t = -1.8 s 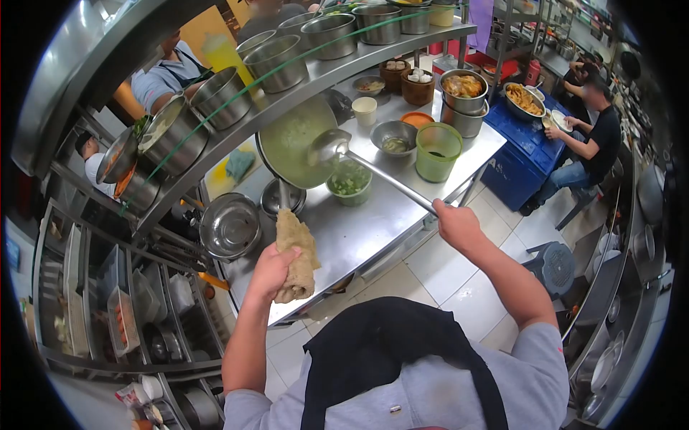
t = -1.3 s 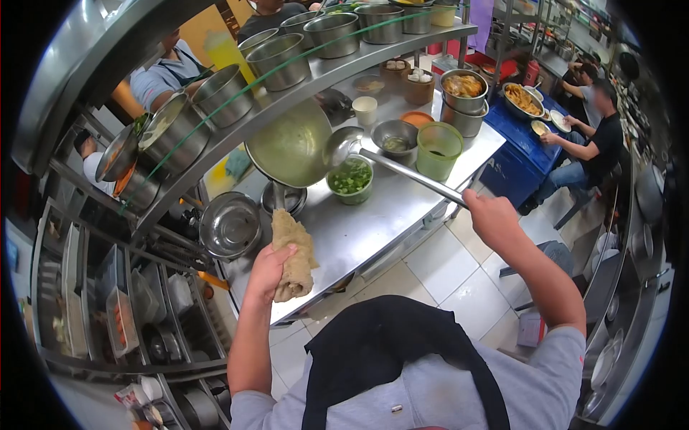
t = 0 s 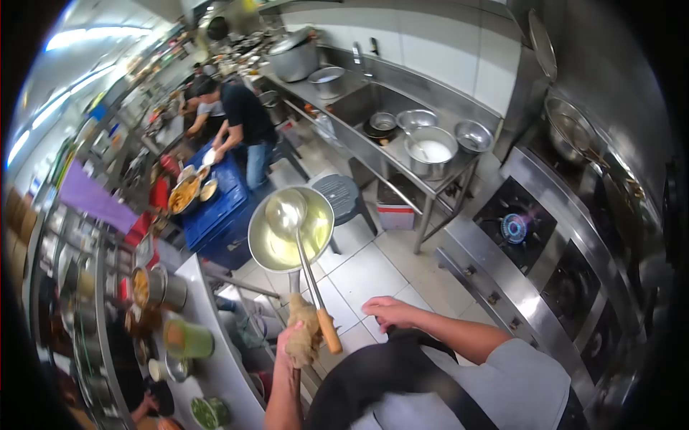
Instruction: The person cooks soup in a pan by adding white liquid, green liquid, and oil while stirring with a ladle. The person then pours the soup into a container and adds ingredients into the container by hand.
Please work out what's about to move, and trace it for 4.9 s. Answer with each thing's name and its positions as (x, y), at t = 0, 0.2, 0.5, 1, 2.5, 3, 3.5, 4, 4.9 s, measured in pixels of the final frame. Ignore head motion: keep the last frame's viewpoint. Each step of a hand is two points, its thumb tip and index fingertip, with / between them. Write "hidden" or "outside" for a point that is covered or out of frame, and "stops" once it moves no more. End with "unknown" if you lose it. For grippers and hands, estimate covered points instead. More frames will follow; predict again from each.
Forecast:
metal frying pan: (291, 229) (320, 171) (353, 121) (373, 115) (368, 118) stops
steel ladle with wooden handle: (306, 267) (337, 200) (366, 140) (388, 119) (367, 129) stops
beige cloth: (304, 329) (315, 257) (340, 170) (366, 128) (276, 233) (261, 232) (281, 213) (275, 220) (223, 224)
left hand: (297, 320)/(309, 319) (313, 241)/(325, 245) (340, 153)/(348, 157) (370, 118)/(377, 121) (275, 224)/(276, 230) (259, 219)/(258, 229) (278, 201)/(277, 209) (270, 210)/(270, 215) (208, 218)/(204, 218)
right hand: (366, 311)/(364, 314) (428, 297)/(432, 300) (445, 289)/(444, 296) (448, 273)/(446, 277) (348, 167)/(349, 172) (369, 76)/(373, 77) (372, 79)/(370, 74) (366, 70)/(369, 68) (218, 219)/(220, 227)

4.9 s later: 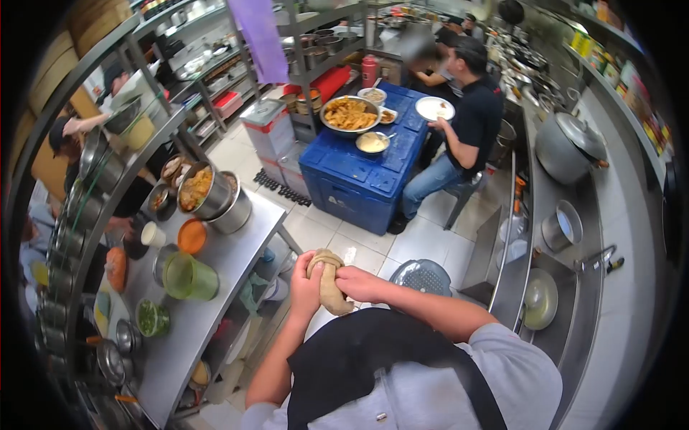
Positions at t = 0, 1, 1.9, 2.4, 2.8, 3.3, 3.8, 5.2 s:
beige cloth: (328, 281) (234, 253) (237, 260) stops
round plastic soup container: (152, 318) (152, 318) (152, 318) (149, 315) (145, 313) (128, 301) (155, 247) (300, 97)
left hand: (321, 264)/(318, 253) (176, 336)/(177, 333) (140, 335)/(143, 335) (138, 331)/(141, 331) (135, 327)/(138, 328) (115, 314)/(118, 316) (132, 257)/(135, 260) (278, 94)/(278, 98)
right hand: (327, 284)/(321, 286) (240, 252)/(240, 243) (142, 281)/(145, 277) (154, 294)/(154, 293) (144, 299)/(148, 296) (125, 282)/(132, 279) (162, 224)/(172, 224) (316, 87)/(322, 91)

